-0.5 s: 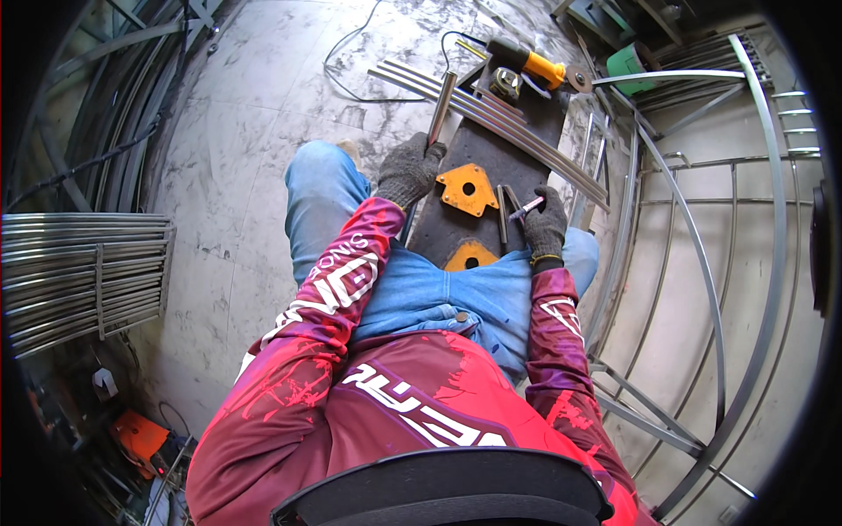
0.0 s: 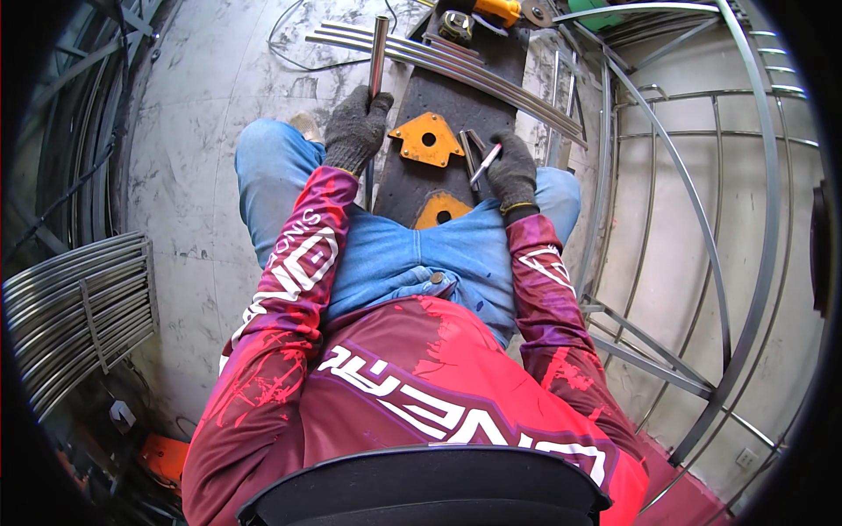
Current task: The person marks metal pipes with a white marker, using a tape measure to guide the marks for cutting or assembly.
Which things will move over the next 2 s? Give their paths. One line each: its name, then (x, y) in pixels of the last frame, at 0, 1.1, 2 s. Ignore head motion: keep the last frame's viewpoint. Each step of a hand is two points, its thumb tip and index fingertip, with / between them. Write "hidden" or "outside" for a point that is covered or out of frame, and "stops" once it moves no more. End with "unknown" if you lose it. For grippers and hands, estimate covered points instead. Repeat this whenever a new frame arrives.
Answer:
long steel pipe: (372, 112) (385, 79) (410, 94)
white marker with dark cap: (485, 163) (557, 131) (517, 150)
short steel pipe piece: (470, 160) (472, 79) (444, 88)
left hand: (388, 96)/(374, 103) (393, 82)/(387, 63) (421, 102)/(417, 79)
right hand: (493, 151)/(495, 137) (505, 114)/(503, 82) (492, 105)/(477, 80)

